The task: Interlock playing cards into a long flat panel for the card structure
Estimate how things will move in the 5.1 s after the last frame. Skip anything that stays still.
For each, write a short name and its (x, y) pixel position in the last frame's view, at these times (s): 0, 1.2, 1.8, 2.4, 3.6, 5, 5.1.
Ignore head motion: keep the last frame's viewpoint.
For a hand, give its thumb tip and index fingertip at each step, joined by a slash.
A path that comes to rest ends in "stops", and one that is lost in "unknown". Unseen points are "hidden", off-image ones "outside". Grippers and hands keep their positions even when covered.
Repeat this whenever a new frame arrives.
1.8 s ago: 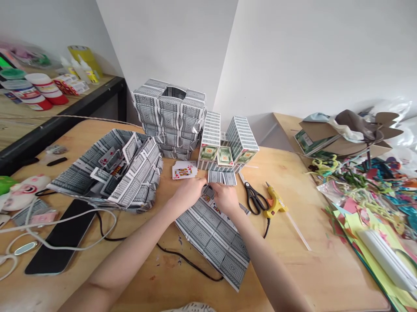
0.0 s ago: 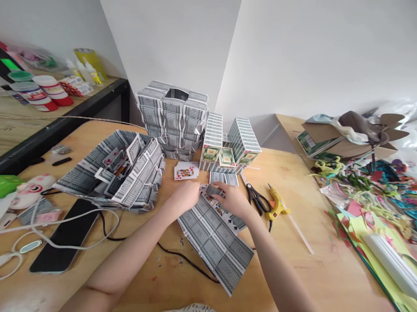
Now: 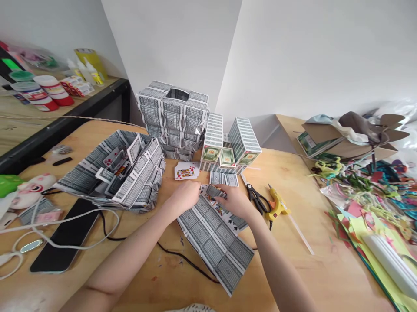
interlocked playing card panel: (216, 239) (210, 226) (209, 228) (211, 228) (208, 231) (212, 223) (210, 220)
left hand: (199, 191)/(199, 191) (195, 184)/(203, 179) (200, 182)/(203, 183) (206, 228)/(201, 211) (204, 216)/(200, 204) (192, 189)/(201, 181) (195, 189)/(202, 185)
right hand: (216, 196)/(215, 188) (225, 198)/(224, 201) (221, 198)/(221, 204) (215, 194)/(215, 189) (209, 195)/(206, 189) (230, 208)/(223, 203) (229, 207)/(222, 204)

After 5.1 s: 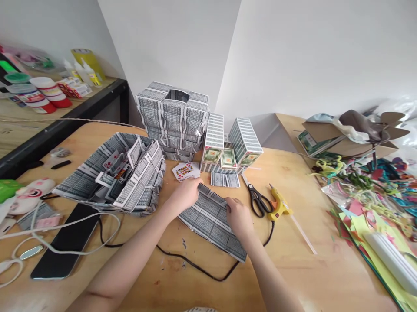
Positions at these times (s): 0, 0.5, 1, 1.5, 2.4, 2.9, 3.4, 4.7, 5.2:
left hand: (196, 191)/(203, 186) (197, 193)/(202, 193) (202, 193)/(207, 192) (198, 193)/(208, 192) (207, 206)/(209, 210) (207, 217)/(214, 217) (205, 213)/(209, 210) (199, 188)/(203, 189) (194, 201)/(196, 198)
right hand: (231, 208)/(223, 206) (224, 204)/(218, 200) (223, 201)/(216, 198) (215, 201)/(209, 200) (231, 205)/(224, 197) (218, 201)/(214, 200) (227, 200)/(222, 193) (220, 196)/(215, 197) (191, 179)/(187, 177)

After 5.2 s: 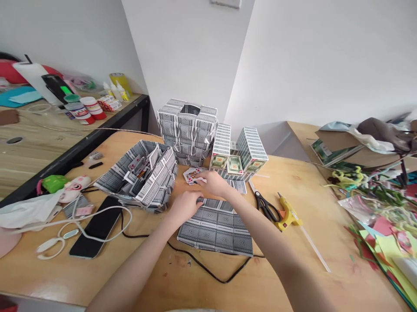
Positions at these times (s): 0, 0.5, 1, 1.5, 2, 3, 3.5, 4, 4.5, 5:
single face playing card: (194, 176) (193, 176) (223, 177) (236, 192) (237, 194) (229, 196) (227, 197) (225, 196) (222, 197) (220, 199)
left hand: (202, 203)/(204, 200) (198, 202)/(195, 203) (198, 204)/(194, 201) (216, 195)/(216, 194) (215, 201)/(218, 199) (216, 200)/(219, 198) (216, 200)/(219, 198) (217, 199)/(219, 197) (215, 196)/(217, 198) (213, 198)/(217, 199)
right hand: (199, 182)/(196, 180) (199, 183)/(199, 185) (225, 179)/(221, 177) (237, 198)/(239, 192) (248, 195)/(240, 191) (241, 192)/(228, 193) (231, 192)/(224, 193) (230, 192)/(224, 190) (230, 205)/(221, 202) (221, 211)/(214, 195)

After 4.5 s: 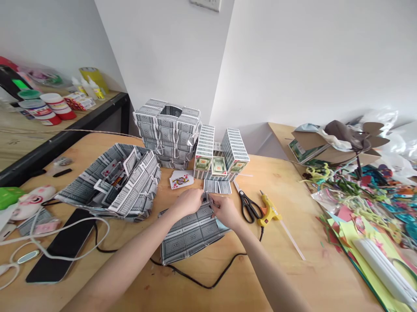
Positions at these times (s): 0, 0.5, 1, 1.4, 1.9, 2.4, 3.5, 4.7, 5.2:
left hand: (200, 199)/(202, 201) (198, 201)/(202, 202) (200, 198)/(200, 198) (206, 196)/(202, 197) (198, 201)/(208, 189) (204, 194)/(208, 192) (199, 234)/(208, 220) (206, 193)/(202, 193) (207, 194)/(204, 195)
right hand: (214, 208)/(205, 205) (206, 214)/(198, 199) (209, 206)/(200, 196) (207, 200)/(206, 200) (216, 206)/(216, 191) (214, 202)/(213, 201) (219, 197)/(219, 201) (220, 203)/(219, 196) (221, 203)/(218, 195)

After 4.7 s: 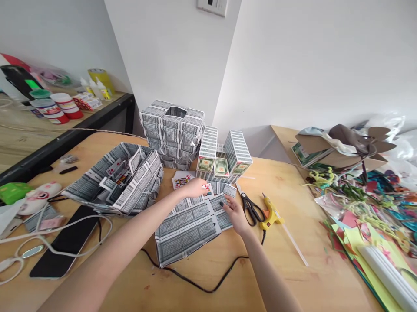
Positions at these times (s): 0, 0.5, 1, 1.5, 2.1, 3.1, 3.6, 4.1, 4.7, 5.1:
interlocked playing card panel: (193, 225) (193, 225) (194, 229) (198, 239) (197, 241) (198, 242) (198, 246) (195, 247) (195, 249) (194, 252)
left hand: (208, 194)/(204, 194) (209, 194)/(206, 196) (205, 196)/(208, 197) (204, 198)/(208, 199) (204, 200)/(208, 201) (204, 195)/(210, 197) (203, 199)/(210, 199) (204, 203)/(213, 200) (204, 201)/(211, 201) (204, 204)/(210, 203)
right hand: (222, 204)/(221, 197) (223, 205)/(220, 196) (222, 202)/(216, 193) (221, 201)/(212, 195) (221, 200)/(213, 196) (222, 201)/(212, 196) (222, 201)/(211, 198) (218, 201)/(211, 201) (219, 203)/(210, 204) (219, 207)/(212, 208)

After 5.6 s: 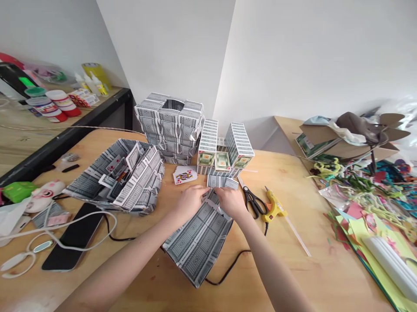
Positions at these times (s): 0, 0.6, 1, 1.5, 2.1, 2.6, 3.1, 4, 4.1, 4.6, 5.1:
left hand: (202, 193)/(212, 190) (201, 190)/(208, 190) (203, 192)/(210, 192) (204, 192)/(210, 192) (202, 194)/(210, 192) (200, 196)/(207, 191) (199, 199)/(200, 203) (200, 196)/(205, 196) (200, 196)/(207, 193) (202, 221)/(208, 217) (202, 247)/(210, 219)
right hand: (219, 194)/(215, 193) (219, 193)/(211, 191) (218, 191)/(211, 191) (216, 191)/(210, 191) (213, 193)/(207, 193) (212, 194)/(206, 195) (217, 199)/(209, 195) (210, 195)/(203, 198) (210, 195)/(204, 198) (210, 191)/(212, 198) (211, 194)/(214, 199)

